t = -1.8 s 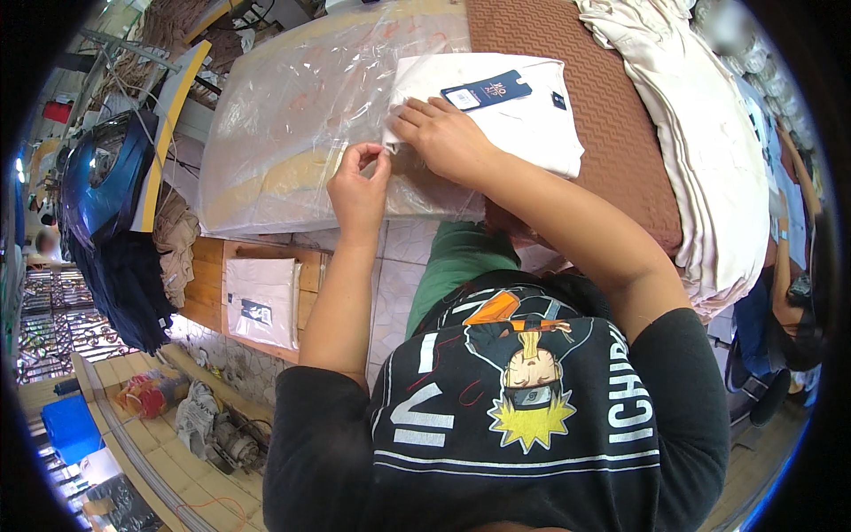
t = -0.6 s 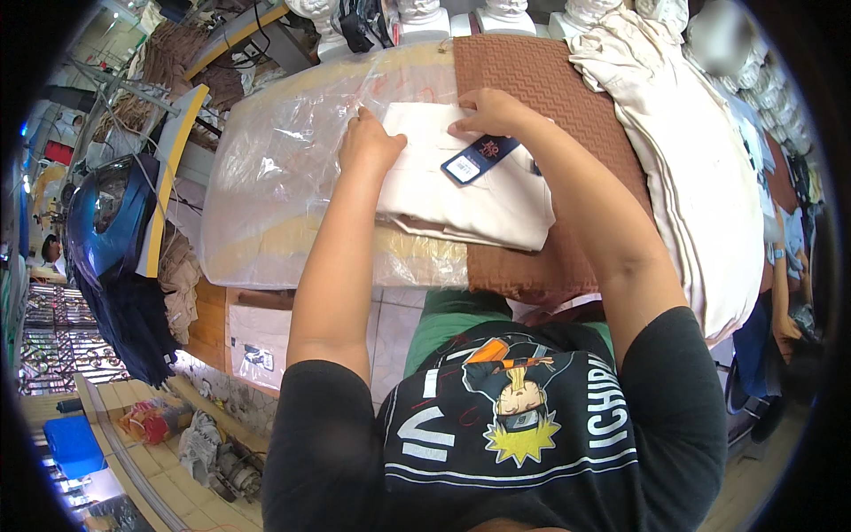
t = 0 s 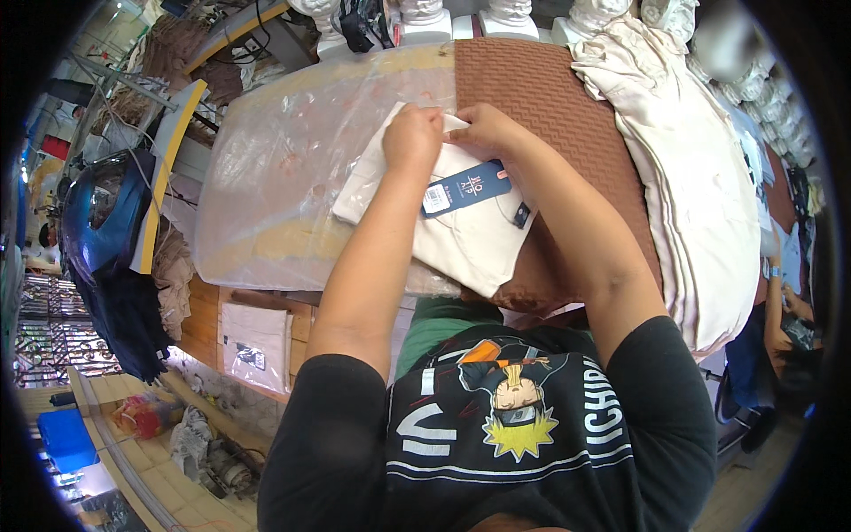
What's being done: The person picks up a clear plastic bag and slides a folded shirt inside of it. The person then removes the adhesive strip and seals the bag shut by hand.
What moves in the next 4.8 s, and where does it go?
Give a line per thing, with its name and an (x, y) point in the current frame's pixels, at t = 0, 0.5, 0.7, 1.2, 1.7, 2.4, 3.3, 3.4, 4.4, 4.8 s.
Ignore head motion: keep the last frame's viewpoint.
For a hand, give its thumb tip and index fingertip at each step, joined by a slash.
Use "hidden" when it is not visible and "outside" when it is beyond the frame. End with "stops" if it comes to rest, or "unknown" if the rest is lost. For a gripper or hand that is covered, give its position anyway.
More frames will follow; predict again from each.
folded cream shirt with blue tag: (441, 199) (481, 195) (480, 194) (486, 194) (489, 186) (504, 187) (505, 185) (508, 186) (509, 194) (487, 194)
clear plastic bag: (392, 133) (439, 129) (429, 119) (488, 110) (440, 117) (467, 121) (453, 122) (456, 122) (484, 120) (474, 107)
left hand: (440, 116)/(437, 113) (502, 184)/(508, 133) (451, 188)/(451, 137) (452, 98)/(449, 106) (393, 120)/(394, 130) (429, 134)/(424, 111) (416, 128)/(418, 119) (422, 138)/(423, 130) (480, 132)/(486, 120) (523, 134)/(528, 129)
right hand: (447, 138)/(449, 131) (523, 147)/(519, 143) (521, 147)/(519, 145) (519, 154)/(526, 160) (529, 157)/(538, 159) (425, 197)/(444, 167) (440, 157)/(448, 138) (439, 155)/(449, 139) (551, 187)/(552, 183) (528, 184)/(520, 178)

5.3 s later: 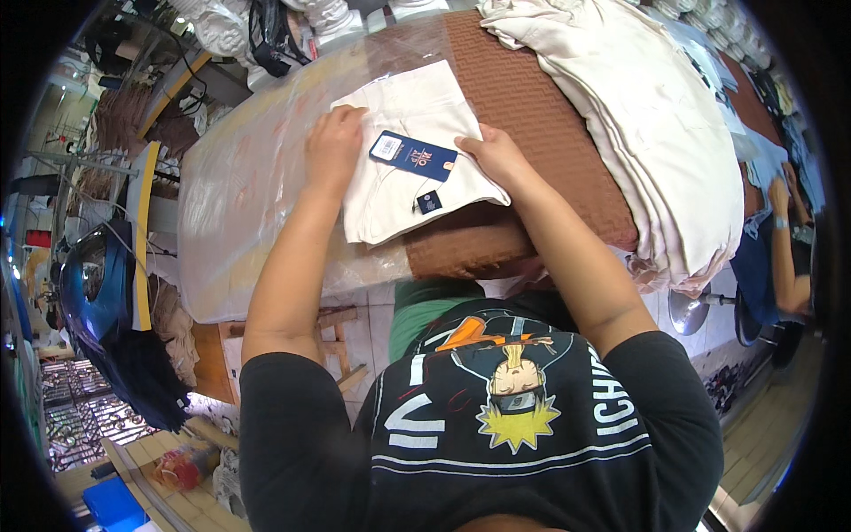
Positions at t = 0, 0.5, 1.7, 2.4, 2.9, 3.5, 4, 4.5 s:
folded cream shirt with blue tag: (415, 153) (442, 165) (437, 155) (431, 158) (422, 135) (383, 92) (376, 93) (404, 110)
clear plastic bag: (392, 100) (416, 108) (412, 110) (409, 114) (405, 111) (376, 88) (375, 93) (414, 114)
left hand: (363, 129)/(367, 113) (373, 155)/(372, 146) (414, 155)/(430, 133) (399, 148)/(400, 138) (401, 160)/(410, 146) (421, 151)/(424, 138) (426, 121)/(422, 87) (493, 132)/(493, 127)
right hand: (455, 140)/(449, 135) (495, 155)/(485, 147) (481, 223)/(469, 227) (463, 203)/(452, 212) (453, 172)/(445, 177) (436, 111)/(426, 115) (431, 110)/(421, 109) (462, 125)/(451, 131)

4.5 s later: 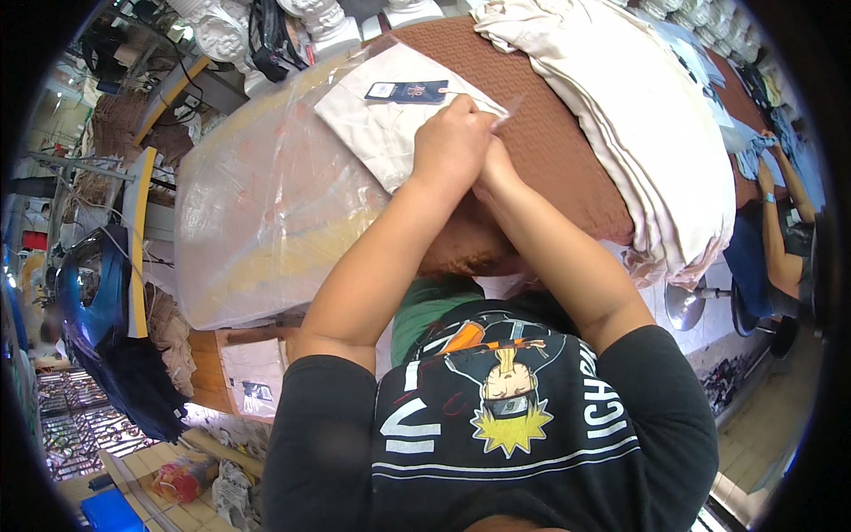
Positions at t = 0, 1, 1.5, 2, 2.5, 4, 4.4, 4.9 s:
folded cream shirt with blue tag: (403, 109) (450, 147) (465, 155) (476, 170) (471, 182) (472, 160) (476, 177) (473, 185)
clear plastic bag: (412, 113) (461, 174) (472, 172) (487, 212) (483, 201) (485, 200) (484, 208) (489, 219)
left hand: (490, 129)/(489, 124) (549, 250)/(560, 231) (548, 271)/(567, 230) (489, 241)/(481, 179) (518, 281)/(532, 261) (531, 250)/(533, 192) (480, 189)/(467, 139) (468, 316)/(458, 302)
right hand: (458, 125)/(448, 131) (492, 185)/(482, 184) (485, 215)/(476, 220) (507, 279)/(499, 271) (521, 295)/(511, 275) (464, 229)/(473, 179) (515, 288)/(523, 235) (599, 247)/(611, 239)

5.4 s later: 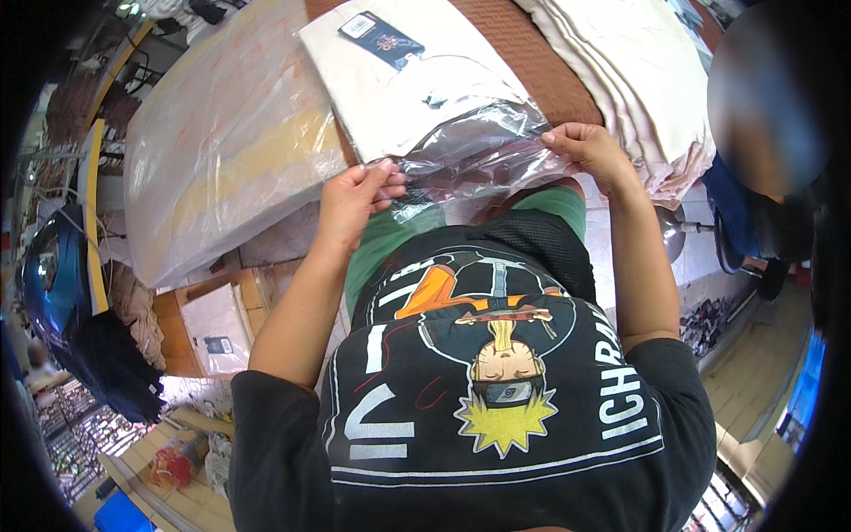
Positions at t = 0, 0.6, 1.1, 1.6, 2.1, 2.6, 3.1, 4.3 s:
folded cream shirt with blue tag: (410, 74) (410, 74) (415, 43) (417, 53) (417, 53) (417, 53) (414, 57) hidden
clear plastic bag: (428, 106) (421, 104) (431, 78) (430, 71) (429, 80) (434, 85) (436, 97) (433, 106)
left hand: (384, 160)/(391, 170) (345, 141)/(320, 123) (355, 85)/(329, 50) (440, 162)/(450, 136) (442, 184)/(456, 149) (440, 175)/(441, 144) (448, 133)/(451, 87) unknown
right hand: (545, 136)/(547, 146) (543, 124)/(536, 133) (529, 111)/(526, 115) (523, 161)/(520, 147) (524, 163)/(524, 154) (469, 174)/(464, 173) (458, 176)/(455, 181) (451, 198)/(451, 203)

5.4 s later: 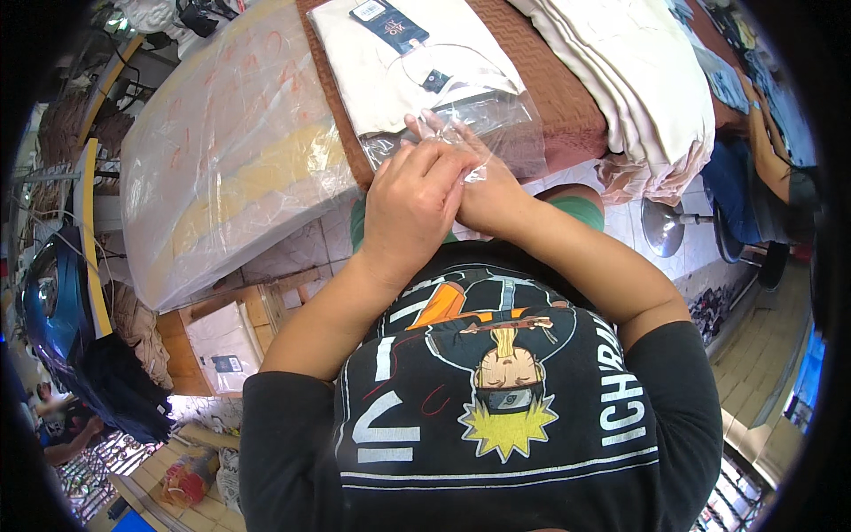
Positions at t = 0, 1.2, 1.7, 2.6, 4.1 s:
folded cream shirt with blue tag: (412, 64) (413, 50) (412, 56) (414, 48) (416, 45)
left hand: (459, 176)/(468, 162) (415, 116)/(409, 81) (427, 135)/(437, 94) (413, 117)/(421, 82) (378, 131)/(374, 126)
right hand: (435, 186)/(412, 148) (440, 154)/(445, 99) (453, 174)/(457, 114) (446, 170)/(451, 110) (355, 112)/(388, 95)

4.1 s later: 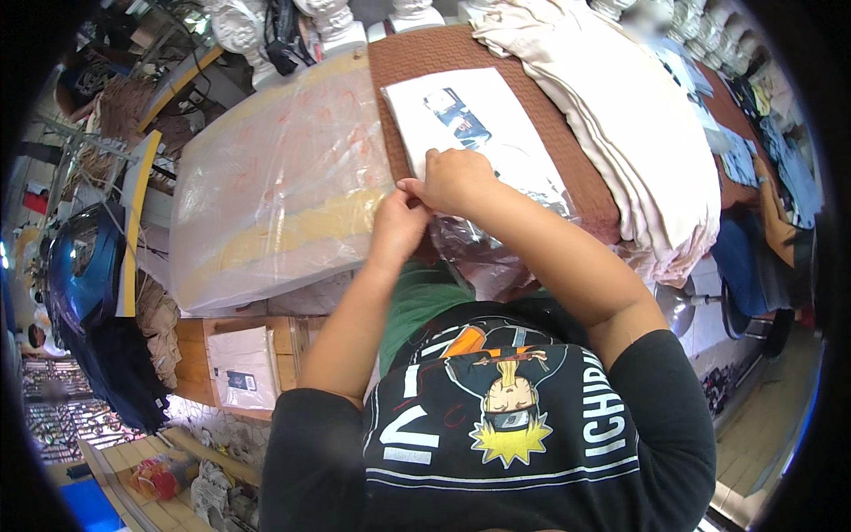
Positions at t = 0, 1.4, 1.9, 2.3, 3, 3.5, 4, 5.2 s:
folded cream shirt with blue tag: (472, 136) (482, 124) (477, 124) (477, 124) (477, 124) (477, 128) (489, 125) (489, 125)
clear plastic bag: (481, 166) (484, 168) (483, 165) (481, 163) (476, 140) (474, 134) (489, 160) (486, 151)
left hand: (429, 204)/(425, 199) (415, 185)/(407, 182) (435, 197)/(438, 176) (397, 199)/(415, 160) (422, 175)/(425, 169) (418, 166)/(422, 166) (468, 218)/(472, 194) (487, 176)/(482, 169)
right hand: (415, 186)/(443, 175) (566, 187)/(558, 183) (572, 196)/(563, 194) (569, 189)/(570, 156) (553, 162)/(545, 157) (543, 150)/(542, 152) (571, 203)/(569, 192) (489, 222)/(490, 190)

